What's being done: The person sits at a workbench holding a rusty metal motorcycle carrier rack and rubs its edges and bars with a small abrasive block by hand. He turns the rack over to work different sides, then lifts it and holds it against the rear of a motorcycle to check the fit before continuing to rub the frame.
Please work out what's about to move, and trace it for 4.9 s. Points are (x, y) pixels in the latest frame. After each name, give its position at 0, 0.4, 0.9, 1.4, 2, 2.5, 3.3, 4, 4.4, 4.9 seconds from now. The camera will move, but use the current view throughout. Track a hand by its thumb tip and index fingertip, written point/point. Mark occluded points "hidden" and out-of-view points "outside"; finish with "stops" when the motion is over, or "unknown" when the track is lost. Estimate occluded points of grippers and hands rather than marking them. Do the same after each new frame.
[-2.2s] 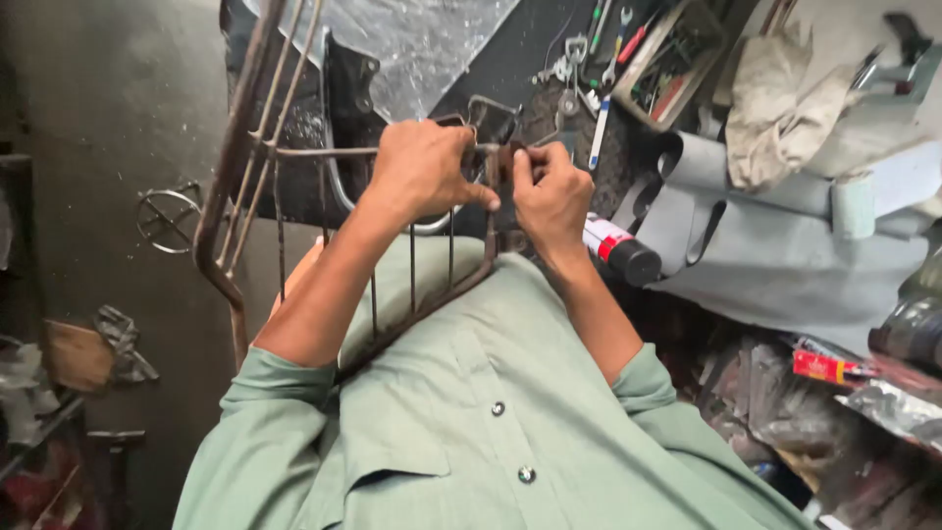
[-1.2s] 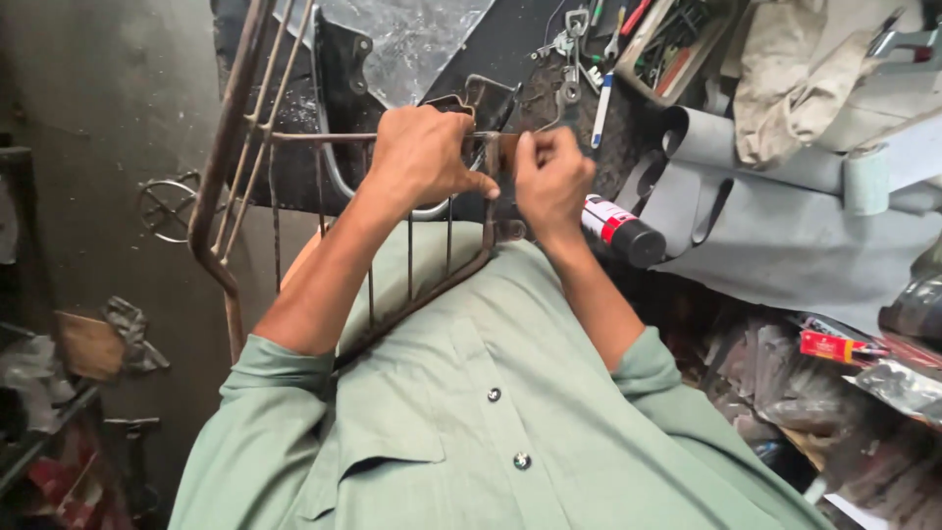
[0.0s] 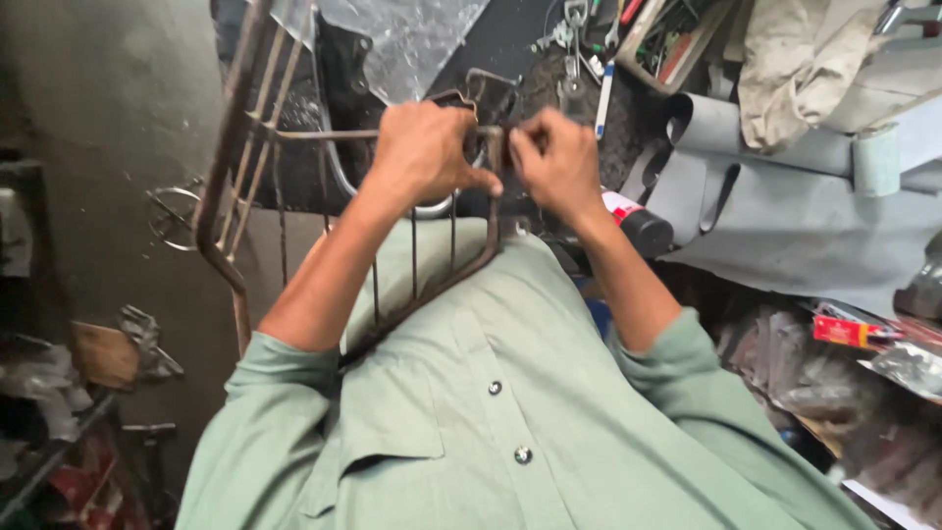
rusty metal motorcycle carrier rack: (325, 191) (328, 193) (326, 185) (326, 178) (322, 187) (324, 187) (325, 179) (302, 163) (195, 157) (185, 160)
small dark reddish abrasive block: (515, 140) (519, 138) (517, 169) (523, 164) (522, 168) (522, 168) (524, 150) (476, 209) (436, 213) (372, 218)
left hand: (499, 194)/(458, 145) (498, 197)/(458, 145) (499, 201)/(468, 140) (499, 190)/(464, 141) (498, 201)/(458, 144) (499, 193)/(459, 139) (500, 195)/(466, 139) (417, 146)/(424, 110) (300, 138)/(351, 82) (377, 124)/(363, 43)
right hand: (514, 133)/(524, 138) (522, 127)/(530, 135) (525, 160)/(536, 162) (526, 157)/(534, 159) (533, 134)/(539, 141) (536, 131)/(539, 141) (536, 122)/(542, 129) (473, 200)/(466, 193) (410, 267)/(390, 262) (398, 194)/(360, 202)

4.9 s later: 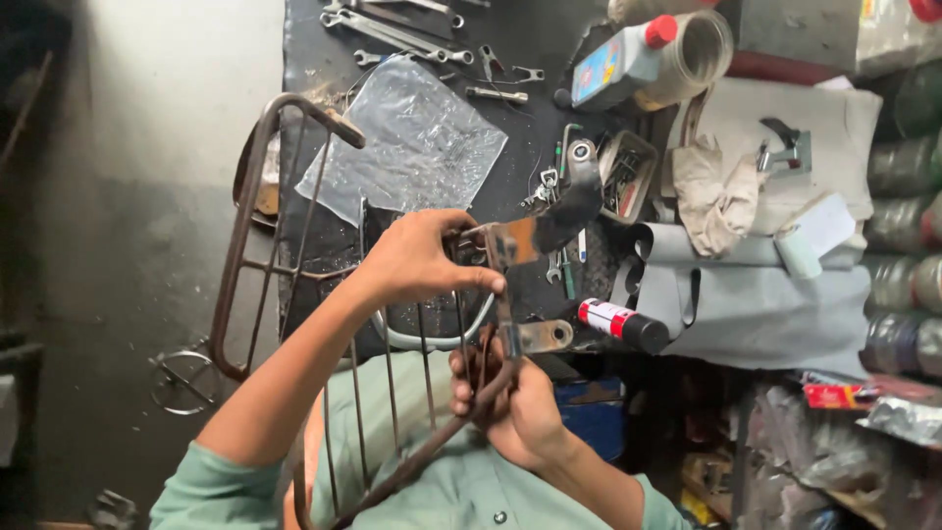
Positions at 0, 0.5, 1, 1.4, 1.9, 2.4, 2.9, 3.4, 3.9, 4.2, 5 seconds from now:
rusty metal motorcycle carrier rack: (350, 331) (345, 335) (315, 338) (326, 335) (340, 333) stops
small dark reddish abrasive block: (483, 359) (466, 344) (538, 319) (523, 341) (529, 350) (532, 353) (529, 352) (531, 349) (540, 349) (533, 352) (547, 358)
left hand: (500, 291)/(471, 242) (485, 279)/(462, 258) (474, 292)/(427, 266) (494, 315)/(461, 266) (502, 316)/(463, 273) (505, 323)/(472, 278) (505, 321)/(471, 281) (505, 325)/(475, 280) (506, 321)/(466, 281) stops
right hand: (500, 339)/(473, 348) (480, 321)/(460, 327) (542, 326)/(546, 309) (521, 338)/(528, 334) (524, 349)/(531, 348) (527, 352)/(533, 352) (526, 351)/(531, 352) (526, 355)/(534, 353) (538, 360)/(544, 359) (536, 357)/(541, 355) (546, 357)/(552, 355)

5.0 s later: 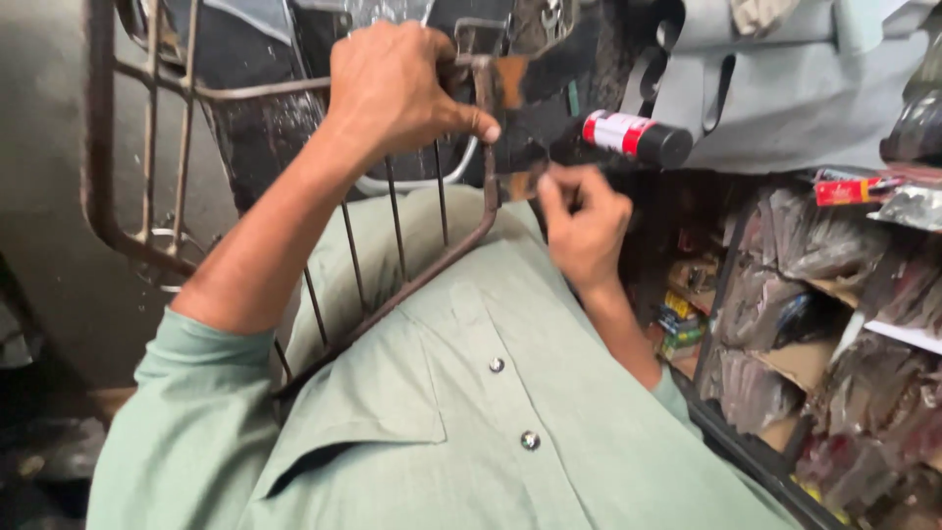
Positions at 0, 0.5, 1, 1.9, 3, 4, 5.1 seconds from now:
small dark reddish abrasive block: (546, 177) (540, 187) (595, 129) (531, 164) (526, 171) (539, 181) (571, 166)
right hand: (545, 175)/(553, 171) (539, 177)/(547, 173) (588, 121)/(590, 125) (538, 180)/(547, 174) (536, 189)/(536, 181) (543, 187)/(544, 179) (558, 195)/(558, 192)

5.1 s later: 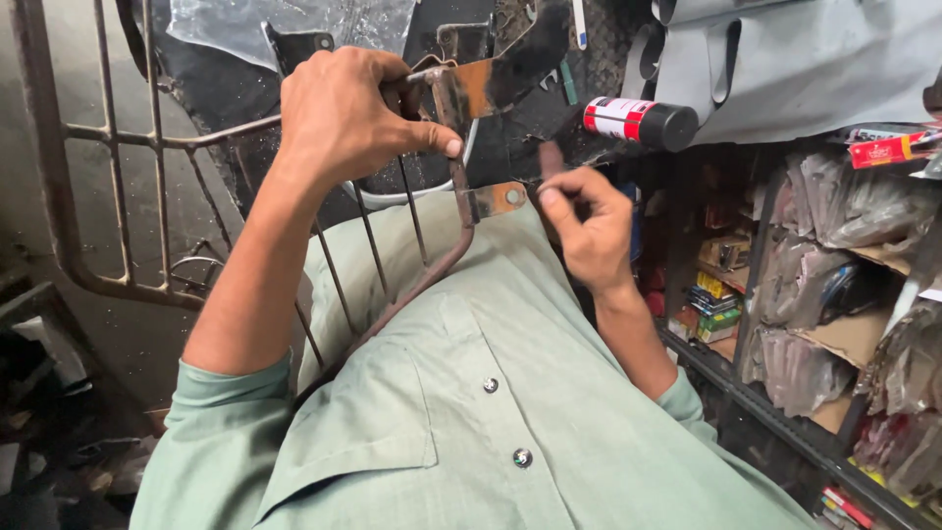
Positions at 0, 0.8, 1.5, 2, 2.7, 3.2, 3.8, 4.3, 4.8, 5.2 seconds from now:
rusty metal motorcycle carrier rack: (271, 206) (276, 212) (266, 212) (265, 196) (346, 130) (348, 145) (319, 190) (303, 179) (244, 154) (235, 165)
small dark reddish abrasive block: (552, 168) (507, 178) (543, 169) (418, 171) (489, 142) (540, 194) (333, 222) (243, 231) (197, 249) (205, 176)
left hand: (455, 149)/(396, 114) (458, 150)/(399, 108) (437, 141)/(395, 95) (435, 132)/(395, 28) (236, 232)/(267, 231) (213, 300)/(259, 233) (217, 306)/(275, 238) (214, 296)/(271, 228) (273, 283)/(256, 218) (293, 300)/(249, 214)
right hand: (542, 199)/(542, 197) (510, 190)/(513, 164) (562, 149)/(550, 132) (458, 184)/(434, 202) (519, 132)/(496, 142) (532, 153)/(517, 190) (347, 222)/(328, 215) (260, 230)/(226, 227) (213, 244)/(194, 236) (209, 174)/(193, 157)

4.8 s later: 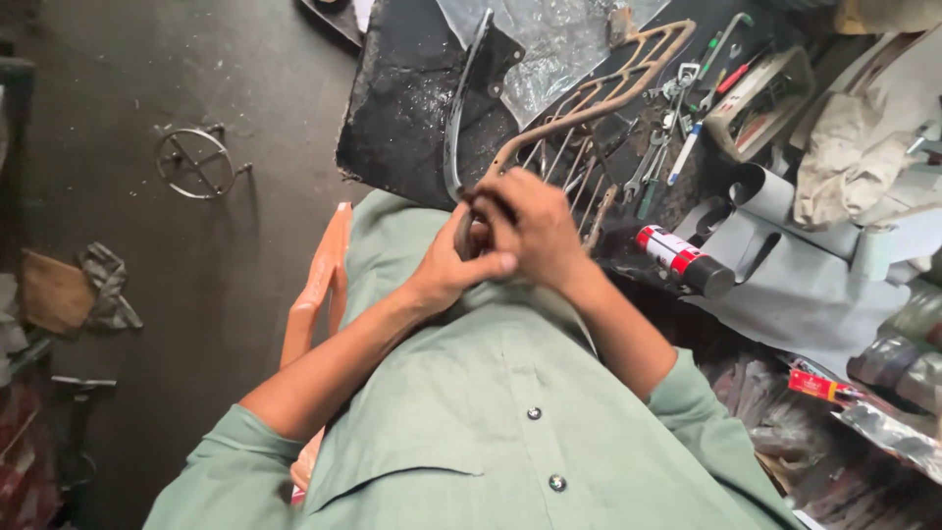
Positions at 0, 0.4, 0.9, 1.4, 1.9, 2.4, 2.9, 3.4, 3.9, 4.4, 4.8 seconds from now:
rusty metal motorcycle carrier rack: (562, 159) (558, 164) (561, 137) (556, 136) (566, 125) (565, 142) (564, 144) (556, 153) (558, 157) (562, 156) (563, 147)
small dark reddish abrasive block: (471, 196) (510, 146) (468, 186) (463, 199) (485, 159) (495, 151) (498, 143) (495, 152) (502, 146) (504, 146) (456, 208)
left hand: (506, 261)/(500, 196) (514, 284)/(511, 194) (513, 273)/(509, 232) (511, 275)/(509, 232) (502, 266)/(495, 176) (498, 268)/(490, 189) (494, 259)/(485, 184) (489, 262)/(483, 188) (489, 260)/(485, 186) (495, 257)/(487, 185) (489, 250)/(483, 182)
right hand: (486, 202)/(484, 187) (518, 149)/(515, 128) (486, 211)/(466, 182) (481, 229)/(460, 199) (494, 178)/(483, 158) (510, 161)/(496, 148) (514, 162)/(497, 140) (511, 165)/(493, 143) (516, 157)/(502, 135) (514, 149)/(501, 139) (467, 231)/(447, 199)

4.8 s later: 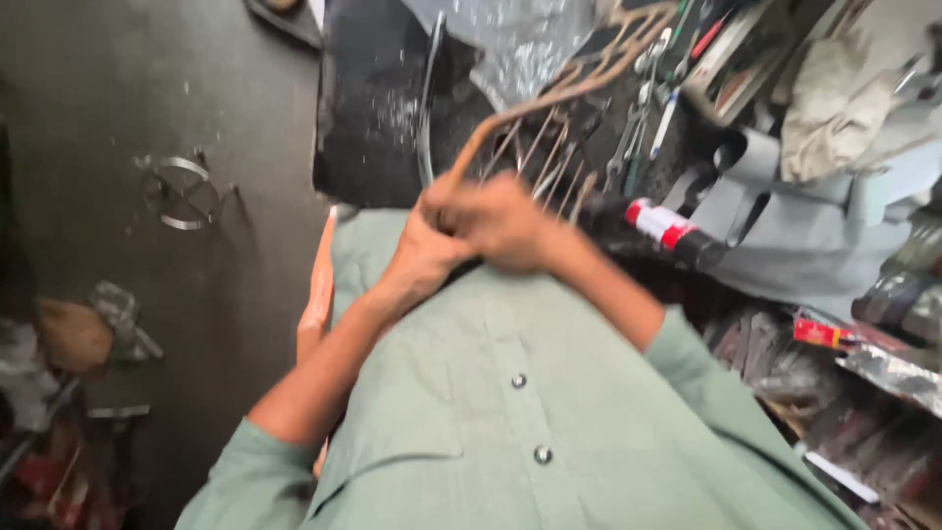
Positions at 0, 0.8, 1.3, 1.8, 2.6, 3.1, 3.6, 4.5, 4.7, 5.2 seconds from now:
rusty metal motorcycle carrier rack: (542, 130) (545, 129) (545, 123) (555, 119) (550, 131) (571, 112) (636, 22) (630, 138) (618, 150) (683, 158)
small dark reddish abrasive block: (442, 211) (461, 146) (481, 124) (488, 116) (459, 146) (618, 124) (678, 141) (626, 94) (715, 71) (675, 178)
left hand: (481, 244)/(466, 175) (490, 246)/(463, 170) (485, 248)/(466, 163) (493, 236)/(473, 155) (495, 251)/(474, 155) (518, 241)/(494, 134) (627, 188)/(554, 95) (525, 206)/(514, 148) (492, 202)/(488, 158) (624, 98)/(648, 137)
right hand: (456, 231)/(431, 203) (477, 165)/(460, 148) (491, 132)/(476, 116) (500, 119)/(483, 105) (486, 171)/(455, 150) (620, 107)/(622, 73) (656, 147)/(686, 124) (632, 120)/(622, 80) (714, 83)/(721, 56) (678, 170)/(667, 171)

